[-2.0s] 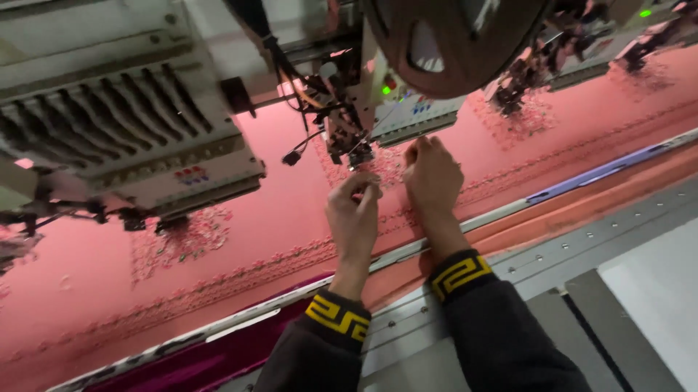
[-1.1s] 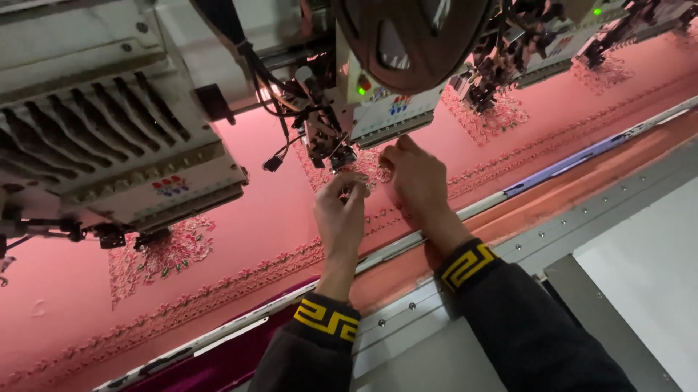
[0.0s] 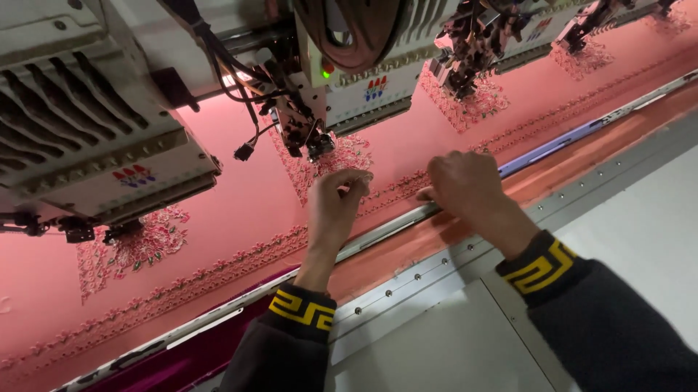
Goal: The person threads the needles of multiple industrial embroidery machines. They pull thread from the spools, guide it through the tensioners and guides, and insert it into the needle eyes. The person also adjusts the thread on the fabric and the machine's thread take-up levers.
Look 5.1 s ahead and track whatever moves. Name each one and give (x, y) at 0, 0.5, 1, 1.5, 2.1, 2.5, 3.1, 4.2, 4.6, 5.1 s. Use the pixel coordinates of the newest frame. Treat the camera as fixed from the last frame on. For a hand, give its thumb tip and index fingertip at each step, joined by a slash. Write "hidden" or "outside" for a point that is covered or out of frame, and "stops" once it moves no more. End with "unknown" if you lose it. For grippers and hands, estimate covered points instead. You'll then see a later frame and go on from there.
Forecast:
small wad of pale thread scraps: (365, 177) (363, 170) (355, 170) (354, 168) (357, 170) (359, 168) hidden (402, 185) (393, 184) (395, 186)
thin pale embroidery thread: hidden hidden hidden (359, 158) (366, 137) (366, 138) hidden (354, 124) stops
left hand: (359, 177)/(368, 175) (358, 176)/(367, 166) (368, 174)/(369, 166) (351, 169)/(359, 174) (355, 174)/(365, 174) (357, 173)/(365, 174) (368, 170)/(375, 174) (393, 189)/(405, 179) (389, 191)/(398, 181) (388, 192)/(399, 181)
right hand: (428, 199)/(442, 186) (382, 204)/(377, 202) (361, 170)/(365, 189) (363, 156)/(360, 170) (375, 123)/(374, 130) (377, 128)/(377, 135) (383, 202)/(390, 209) (390, 117)/(380, 116) (390, 119)/(381, 117) (389, 124)/(382, 118)

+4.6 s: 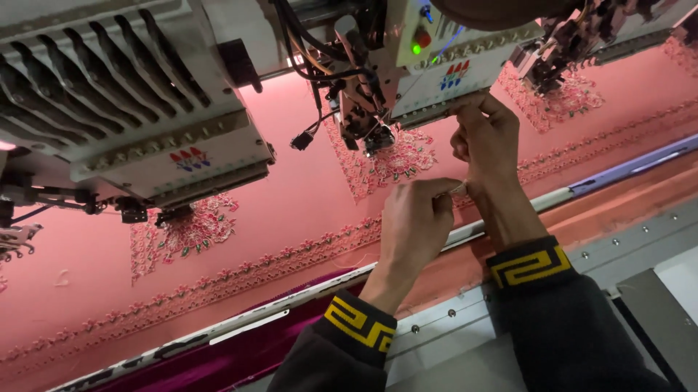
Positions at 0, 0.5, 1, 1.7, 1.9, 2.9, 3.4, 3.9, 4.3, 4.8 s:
small wad of pale thread scraps: (456, 189) (458, 191) (458, 191) (459, 193) (459, 192) (424, 181) (407, 175) (401, 165) (363, 190) (296, 235)
thin pale embroidery thread: (414, 121) (416, 123) (417, 123) (419, 121) (419, 121) (408, 127) (403, 130) (408, 131) hidden hidden
left hand: (450, 197)/(462, 186) (450, 198)/(463, 186) (439, 201)/(465, 190) (438, 206)/(463, 204) (442, 199)/(465, 195) (405, 180)/(416, 178) (395, 175)/(409, 174) (393, 176)/(406, 174) (394, 181)/(407, 182) (310, 258)/(305, 210)
right hand: (460, 115)/(450, 112) (459, 121)/(451, 113) (459, 122)/(454, 117) (461, 120)/(474, 128) (464, 119)/(479, 127) (462, 141)/(448, 141) (408, 137)/(409, 139) (406, 151)/(405, 149) (413, 207)/(403, 212) (298, 224)/(304, 236)

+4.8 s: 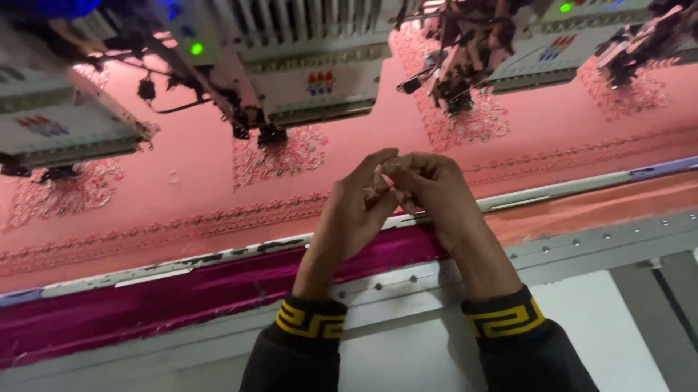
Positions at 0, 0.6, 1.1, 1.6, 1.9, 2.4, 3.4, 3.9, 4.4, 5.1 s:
small wad of pale thread scraps: (384, 174) (307, 186) hidden hidden hidden (428, 184) (383, 178) hidden hidden hidden
left hand: (395, 195)/(397, 153) (315, 184)/(319, 187) (282, 187)/(286, 189) (297, 218)/(293, 201) (329, 220)/(332, 212) (401, 200)/(412, 205) (384, 177)/(387, 178) (381, 178)/(385, 179) (347, 159)/(358, 156) (317, 141)/(319, 140)
right hand: (386, 165)/(387, 178) (418, 193)/(442, 171) (368, 210)/(344, 195) (335, 226)/(309, 203) (427, 205)/(408, 186) (456, 205)/(440, 187) (408, 186)/(407, 190) (414, 168)/(414, 169) (367, 196)/(358, 198) (334, 154)/(334, 152)

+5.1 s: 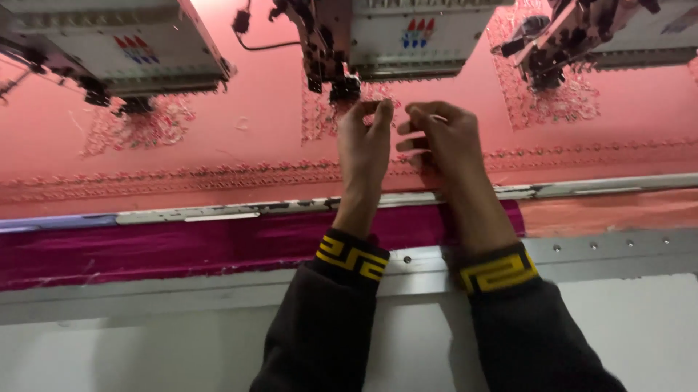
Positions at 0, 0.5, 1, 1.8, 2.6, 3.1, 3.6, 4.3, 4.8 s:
small wad of pale thread scraps: hidden (401, 108) (399, 103) hidden hidden hidden hidden (256, 140) (247, 142)
left hand: (393, 98)/(391, 99) (395, 103)/(397, 101) (400, 107)/(402, 101) (387, 93)/(399, 87) (156, 123)/(184, 124) (180, 162)/(184, 145) (233, 174)/(236, 140) (248, 138)/(261, 139) (237, 136)/(248, 134)
right hand: (411, 112)/(408, 112) (403, 88)/(399, 94) (412, 93)/(415, 100) (410, 110)/(422, 94) (233, 186)/(184, 136) (251, 171)/(240, 117) (281, 173)/(284, 129) (279, 159)/(284, 151) (264, 153)/(261, 154)

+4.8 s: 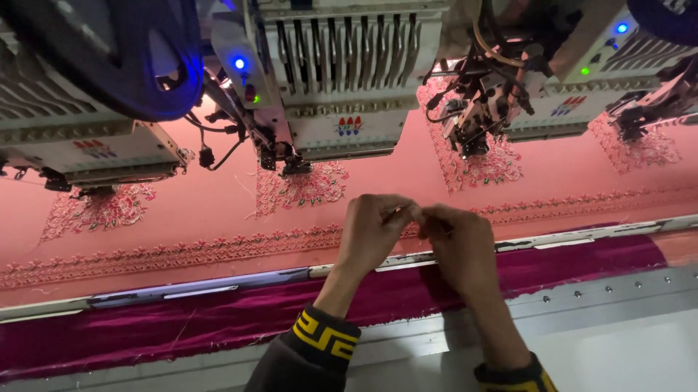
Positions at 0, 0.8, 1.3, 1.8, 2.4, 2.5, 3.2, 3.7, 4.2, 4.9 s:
left hand: (418, 208)/(419, 205) (352, 200)/(349, 210) (362, 205)/(356, 212) (360, 205)/(356, 211) (361, 199)/(355, 219) (356, 185)/(364, 218) (241, 209)/(231, 240) (173, 219)/(159, 246) (183, 218)/(177, 241) (170, 219)/(163, 245)
right hand: (422, 218)/(415, 218) (416, 226)/(413, 222) (420, 242)/(412, 239) (422, 216)/(421, 221) (423, 210)/(411, 215) (382, 206)/(382, 202) (256, 240)/(255, 226) (218, 220)/(213, 221) (228, 218)/(216, 227) (216, 203)/(222, 201)

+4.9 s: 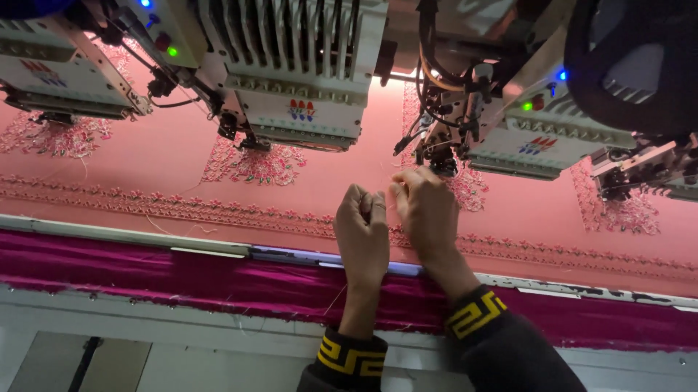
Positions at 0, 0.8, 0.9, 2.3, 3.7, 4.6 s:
small wad of pale thread scraps: hidden hidden hidden hidden (413, 206) (471, 225)
loose pale thread strand: (392, 169) (394, 170) (395, 167) (399, 184) hidden hidden
left hand: (375, 194)/(370, 217) (375, 194)/(370, 218) (376, 195)/(369, 219) (378, 193)/(372, 216) (413, 208)/(411, 205) (466, 228)/(471, 226)
right hand: (391, 186)/(392, 186) (388, 186)/(394, 191) (386, 189)/(393, 193) (400, 194)/(391, 197) (427, 202)/(418, 210) (475, 224)/(462, 232)

